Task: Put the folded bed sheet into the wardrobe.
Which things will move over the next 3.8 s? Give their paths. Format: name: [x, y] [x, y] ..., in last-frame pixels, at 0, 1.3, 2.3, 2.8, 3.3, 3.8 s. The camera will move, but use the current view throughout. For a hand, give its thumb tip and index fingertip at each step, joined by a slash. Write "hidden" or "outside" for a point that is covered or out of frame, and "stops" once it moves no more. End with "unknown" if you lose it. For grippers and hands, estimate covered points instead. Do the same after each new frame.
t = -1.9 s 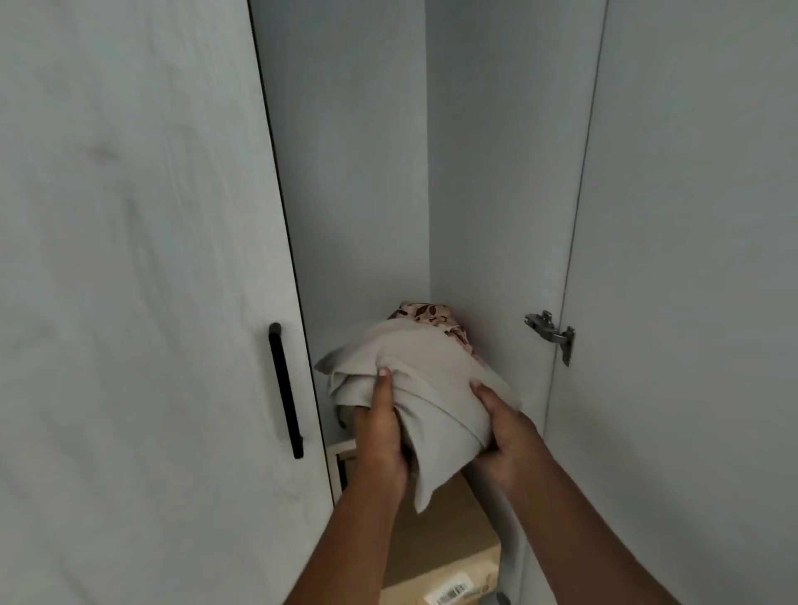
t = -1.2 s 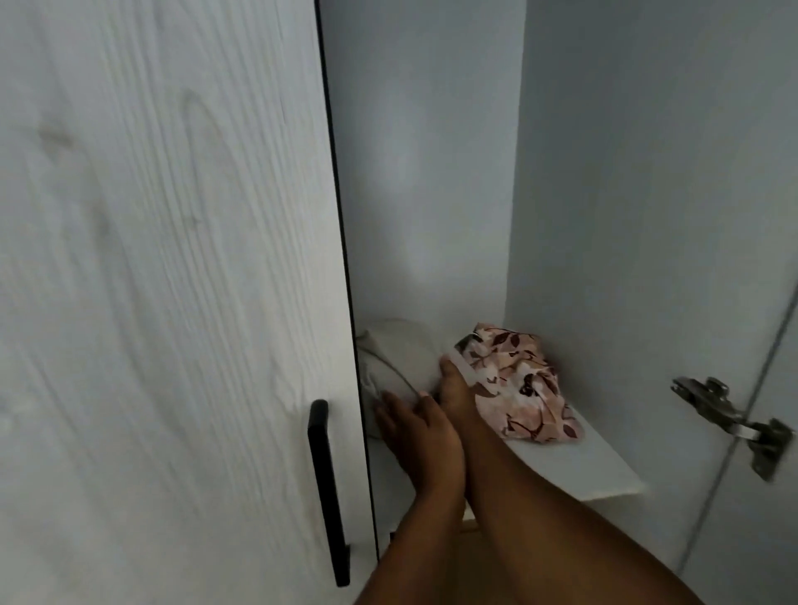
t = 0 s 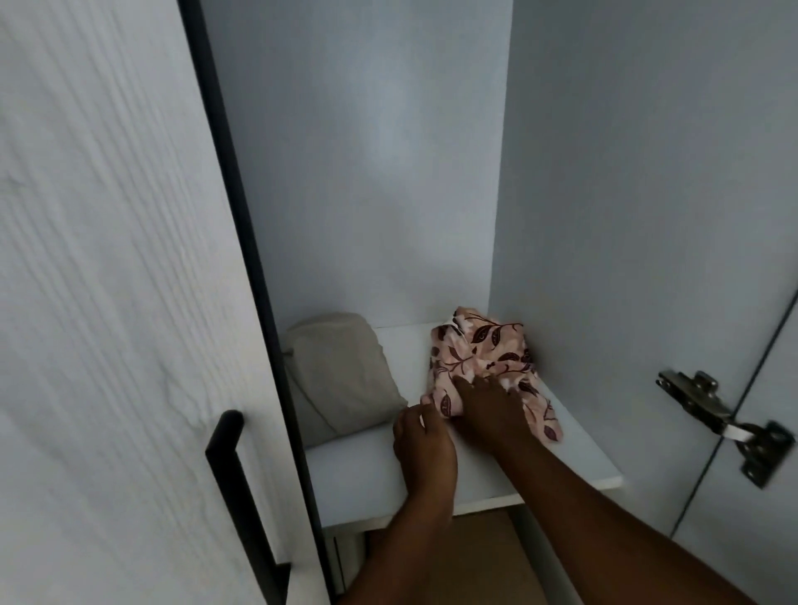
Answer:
light wood-grain wardrobe door: [754, 511] [754, 511] hidden outside [737, 541] [584, 396]
left hand: [425, 386]/[434, 402] outside unknown
right hand: [446, 412]/[456, 374] outside unknown

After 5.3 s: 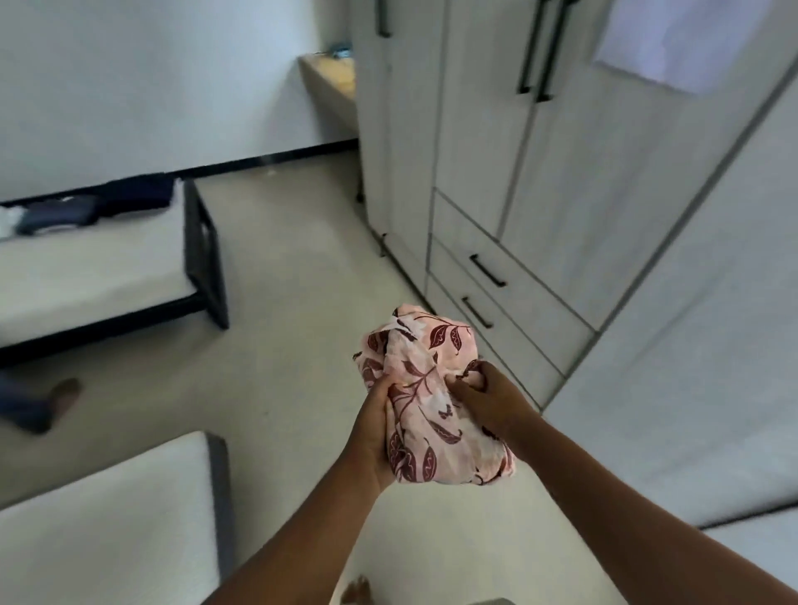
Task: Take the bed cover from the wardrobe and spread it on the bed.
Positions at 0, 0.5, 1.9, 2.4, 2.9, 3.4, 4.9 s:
pink floral bed cover: [430, 399] [183, 422] outside outside outside outside outside
left hand: [400, 368]/[437, 370] [138, 430]/[178, 414] outside outside outside outside outside
right hand: [448, 375]/[459, 375] [217, 376]/[211, 395] outside outside outside outside outside

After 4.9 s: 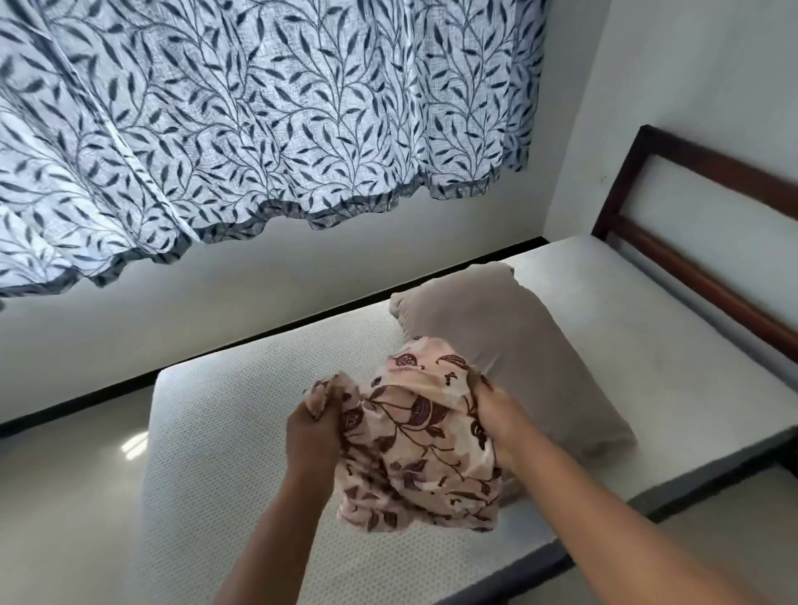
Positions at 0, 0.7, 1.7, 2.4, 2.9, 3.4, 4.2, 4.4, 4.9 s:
pink floral bed cover: [418, 443] [363, 459] [300, 539] [330, 456] [326, 389] [294, 332] [324, 375] [332, 392] [289, 402]
left hand: [340, 389]/[348, 399] [176, 353]/[186, 350] [310, 523]/[297, 436] [285, 367]/[286, 368] [242, 328]/[243, 327] [80, 132]/[143, 137] [291, 302]/[261, 252] [361, 419]/[353, 387] [206, 264]/[261, 259]
right hand: [470, 363]/[449, 378] [453, 337]/[444, 337] [264, 360]/[249, 389] [286, 365]/[297, 331] [389, 221]/[370, 188] [367, 140]/[351, 115] [341, 216]/[306, 217] [304, 232]/[270, 241] [298, 347]/[305, 330]

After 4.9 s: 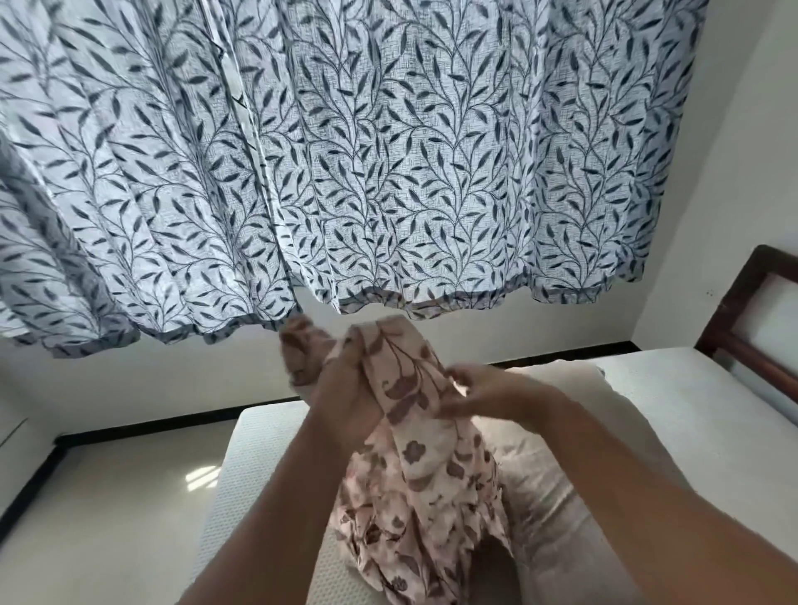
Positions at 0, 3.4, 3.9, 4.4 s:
pink floral bed cover: [411, 468] [480, 478] [454, 491] [429, 504]
left hand: [364, 326]/[406, 329] [304, 370]/[310, 363] unknown
right hand: [429, 415]/[431, 400] [513, 408]/[518, 420] unknown

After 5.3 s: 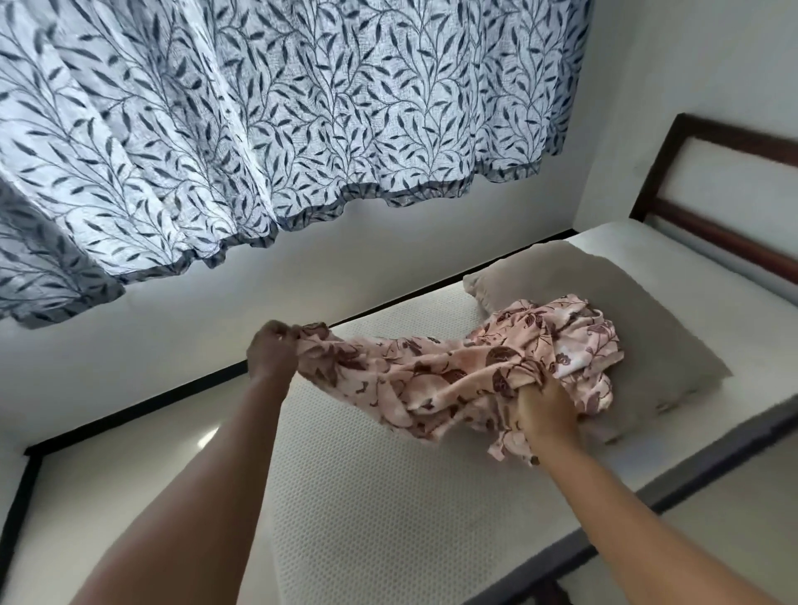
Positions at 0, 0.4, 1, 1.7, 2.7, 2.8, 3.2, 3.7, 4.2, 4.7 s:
pink floral bed cover: [474, 380] [414, 442] [424, 430] [345, 412] [315, 416] [323, 407] [345, 385] [360, 390] [362, 392] [356, 371]
left hand: [288, 325]/[289, 330] [237, 386]/[241, 402] [247, 377]/[251, 378] [244, 339]/[240, 332] [245, 327]/[255, 320] [251, 327]/[262, 321] [259, 315]/[266, 309] [289, 348]/[297, 341] [322, 364]/[314, 382] [318, 344]/[320, 351]
right hand: [526, 378]/[513, 373] [502, 514]/[501, 483] [468, 516]/[462, 521] outside outside [239, 572]/[281, 575] [281, 380]/[305, 382] [309, 391]/[333, 383] [320, 376]/[320, 377] [304, 372]/[306, 374]

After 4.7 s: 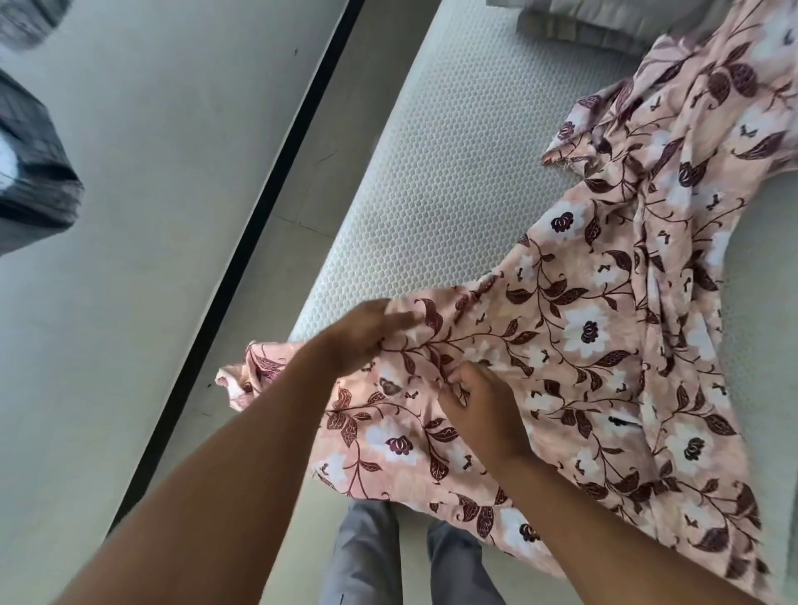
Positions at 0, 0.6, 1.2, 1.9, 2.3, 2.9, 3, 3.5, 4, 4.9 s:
pink floral bed cover: [598, 324] [572, 316] [555, 318] [561, 327] [622, 349] [745, 404] [760, 411] outside outside outside
left hand: [427, 326]/[416, 330] [347, 263]/[330, 213] [238, 345]/[227, 356] [472, 498]/[458, 454] [703, 562]/[677, 517] [782, 544]/[770, 551] [788, 521]/[773, 530] outside outside outside
right hand: [439, 389]/[452, 391] [435, 404]/[449, 359] [483, 455]/[505, 401] [580, 502]/[616, 484] [741, 571]/[773, 562] outside outside outside outside outside

